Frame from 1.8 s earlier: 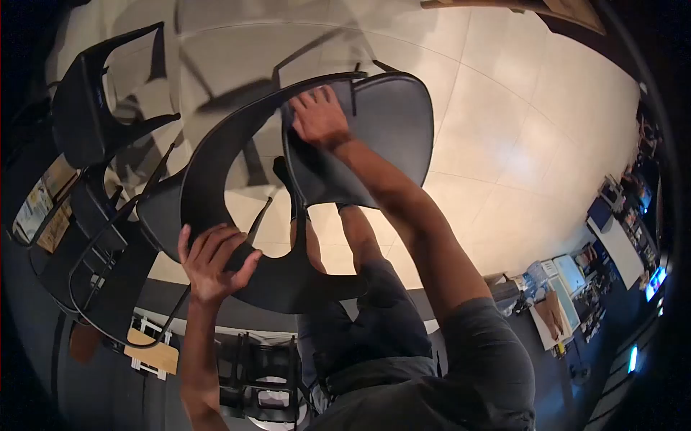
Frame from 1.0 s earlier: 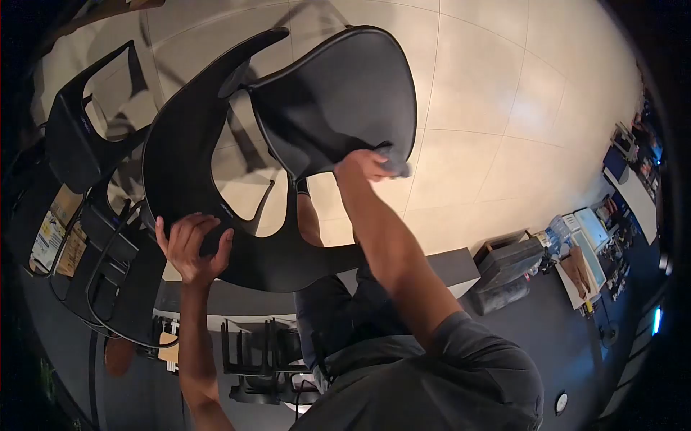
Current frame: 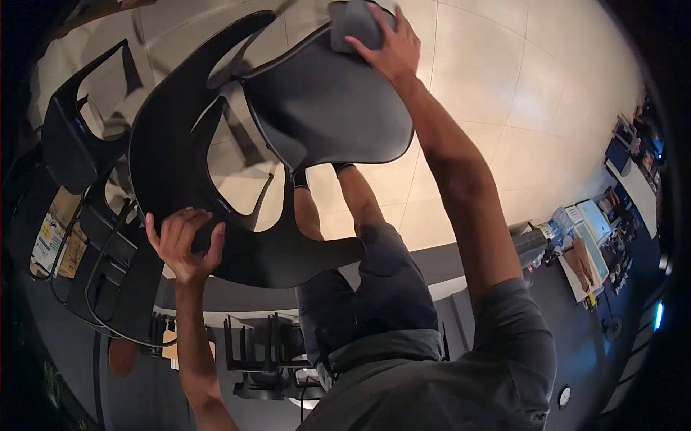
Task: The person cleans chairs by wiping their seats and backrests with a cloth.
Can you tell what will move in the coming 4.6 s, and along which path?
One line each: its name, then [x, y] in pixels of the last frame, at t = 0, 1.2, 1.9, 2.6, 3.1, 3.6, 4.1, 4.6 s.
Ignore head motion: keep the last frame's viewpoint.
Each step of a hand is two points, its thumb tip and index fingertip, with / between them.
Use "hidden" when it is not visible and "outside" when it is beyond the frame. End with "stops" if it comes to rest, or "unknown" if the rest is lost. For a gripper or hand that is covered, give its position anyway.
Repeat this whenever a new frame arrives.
gray and blue cleaning cloth: [357, 26] [334, 44] [350, 52] [265, 118] [262, 82] [328, 229] [323, 386] [336, 381]
left hand: [219, 224]/[209, 217] [215, 221]/[203, 213] [226, 207]/[211, 189] [302, 101]/[270, 94] [298, 88]/[280, 65] [313, 229]/[315, 209] [314, 385]/[316, 383] [336, 389]/[332, 384]
right hand: [350, 38]/[375, 4] [321, 75]/[307, 51] [333, 85]/[322, 56] [371, 136]/[380, 108] [372, 137]/[378, 113] [376, 135]/[379, 119] [364, 146]/[352, 127] [333, 380]/[328, 375]

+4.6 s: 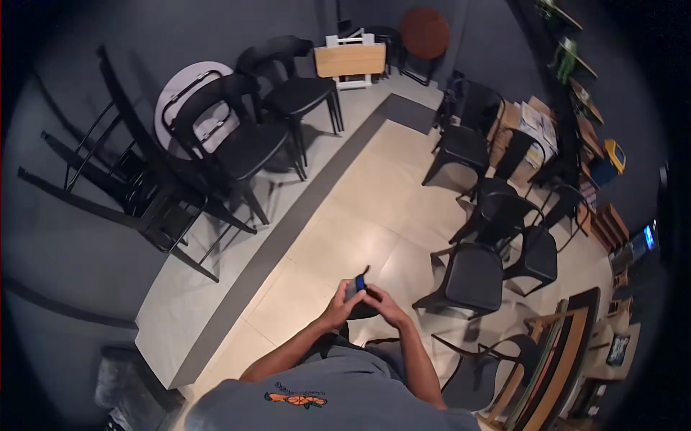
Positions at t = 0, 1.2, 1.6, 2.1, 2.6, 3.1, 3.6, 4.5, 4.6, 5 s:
gray and blue cleaning cloth: [358, 293] [316, 151] [293, 136] [260, 103] [245, 104] [246, 110] [259, 101] [230, 109] stops
left hand: [363, 293]/[361, 287] [210, 51]/[237, 51] [218, 40]/[238, 40] [212, 30]/[224, 30] [201, 32]/[209, 32] [197, 33]/[202, 34] [249, 106]/[248, 105] [226, 117]/[231, 114] [227, 116]/[233, 112] [233, 118]/[234, 120]
right hand: [366, 294]/[363, 285] [312, 159]/[315, 155] [281, 140]/[284, 138] [234, 127]/[237, 126] [271, 96]/[274, 98] [289, 88]/[293, 91] [258, 108]/[261, 112] [233, 111]/[236, 108] [229, 110]/[230, 102] [232, 108]/[233, 103]

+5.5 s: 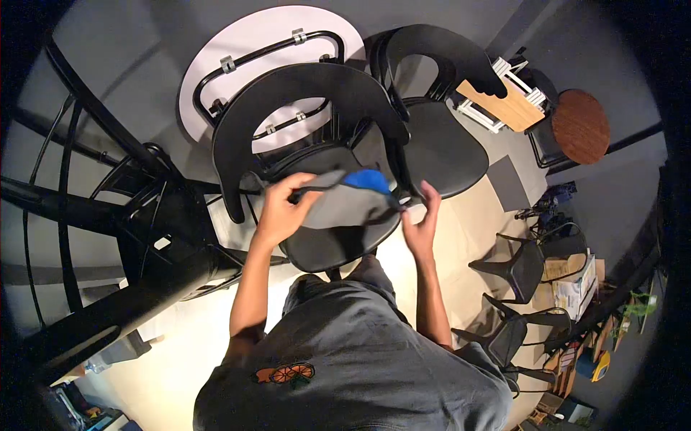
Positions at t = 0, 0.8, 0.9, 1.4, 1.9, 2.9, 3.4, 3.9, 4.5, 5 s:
gray and blue cleaning cloth: [348, 197] [342, 201] [341, 197] [338, 222] [344, 216] [349, 194] [285, 181] [385, 207] [364, 183] [362, 171]
left hand: [321, 191]/[319, 179] [319, 200]/[313, 195] [312, 194]/[309, 190] [316, 184]/[315, 168] [312, 193]/[312, 185] [300, 239]/[304, 240] [300, 236]/[303, 235] stops
right hand: [404, 204]/[424, 181] [372, 194]/[372, 186] [373, 195]/[371, 188] [365, 203]/[367, 197] [364, 205]/[359, 205] [339, 206]/[335, 186] [269, 190]/[268, 172] [376, 208]/[375, 188] [358, 180]/[358, 162] [353, 183]/[351, 161]

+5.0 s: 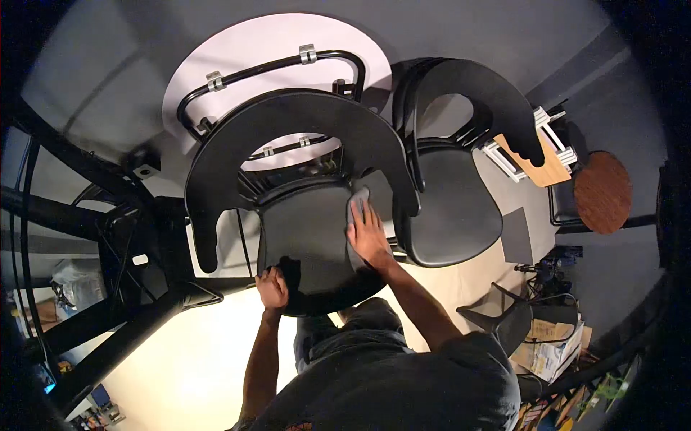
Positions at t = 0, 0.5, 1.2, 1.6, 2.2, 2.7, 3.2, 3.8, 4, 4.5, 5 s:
gray and blue cleaning cloth: [360, 221] [314, 257] [278, 215] [364, 250] [351, 229] [366, 282] [385, 284] [339, 283] [345, 280] [380, 287] [361, 224]
right hand: [347, 232]/[350, 206] [312, 284]/[300, 266] [266, 219]/[263, 205] [353, 248]/[351, 227] [345, 214]/[353, 192] [389, 277]/[386, 270] [380, 266]/[370, 267] [350, 250]/[351, 245] [359, 250]/[358, 247] [381, 276]/[386, 268] [349, 210]/[361, 192]

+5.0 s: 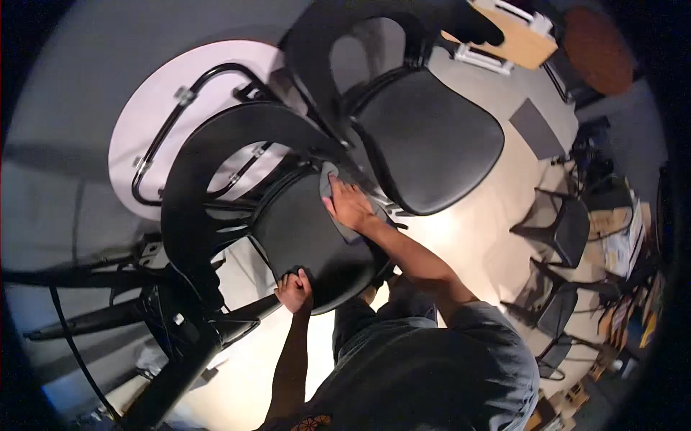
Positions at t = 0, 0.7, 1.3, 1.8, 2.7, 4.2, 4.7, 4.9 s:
gray and blue cleaning cloth: [343, 200] [339, 260] [265, 229] [321, 234] [273, 236] [274, 252] [294, 303] [308, 308]
left hand: [300, 273]/[299, 286] [299, 273]/[299, 283] [299, 275]/[297, 277] [299, 277]/[298, 277] [270, 233]/[267, 242] [283, 242]/[261, 249] [300, 293]/[278, 300] [305, 311]/[296, 316]
right hand: [325, 194]/[328, 170] [340, 277]/[327, 257] [251, 241]/[245, 227] [325, 255]/[309, 237] [331, 236]/[313, 222] stops

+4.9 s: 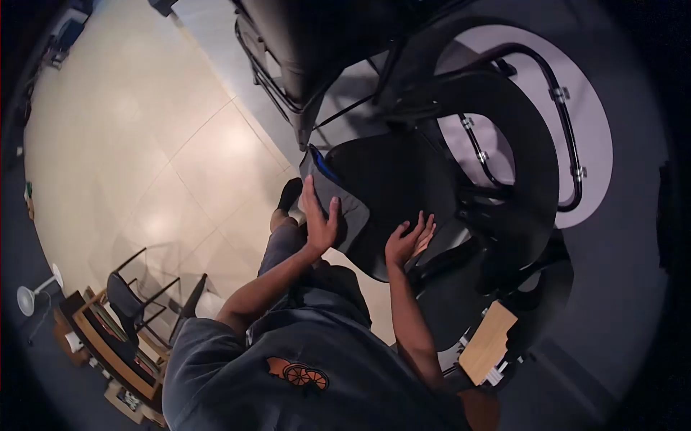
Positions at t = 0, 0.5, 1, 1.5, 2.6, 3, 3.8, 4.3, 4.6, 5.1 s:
gray and blue cleaning cloth: [335, 199] [322, 177] [311, 168] [319, 183] [411, 199] [405, 163] [431, 182] [438, 226] [395, 253] [389, 153]
left hand: [334, 199]/[316, 176] [312, 168]/[322, 172] [311, 159]/[317, 161] [331, 186]/[323, 159] [382, 207]/[396, 192] [318, 193]/[323, 183] [356, 181]/[364, 158] [354, 178]/[362, 156] [354, 177]/[363, 157] [350, 158]/[353, 143]
right hand: [407, 226]/[422, 214] [408, 225]/[420, 212] [415, 227]/[425, 216] [408, 226]/[421, 212] [387, 207]/[405, 188] [387, 148]/[405, 138] [426, 163]/[447, 160] [433, 216]/[454, 212] [368, 250]/[391, 243] [366, 157]/[392, 145]

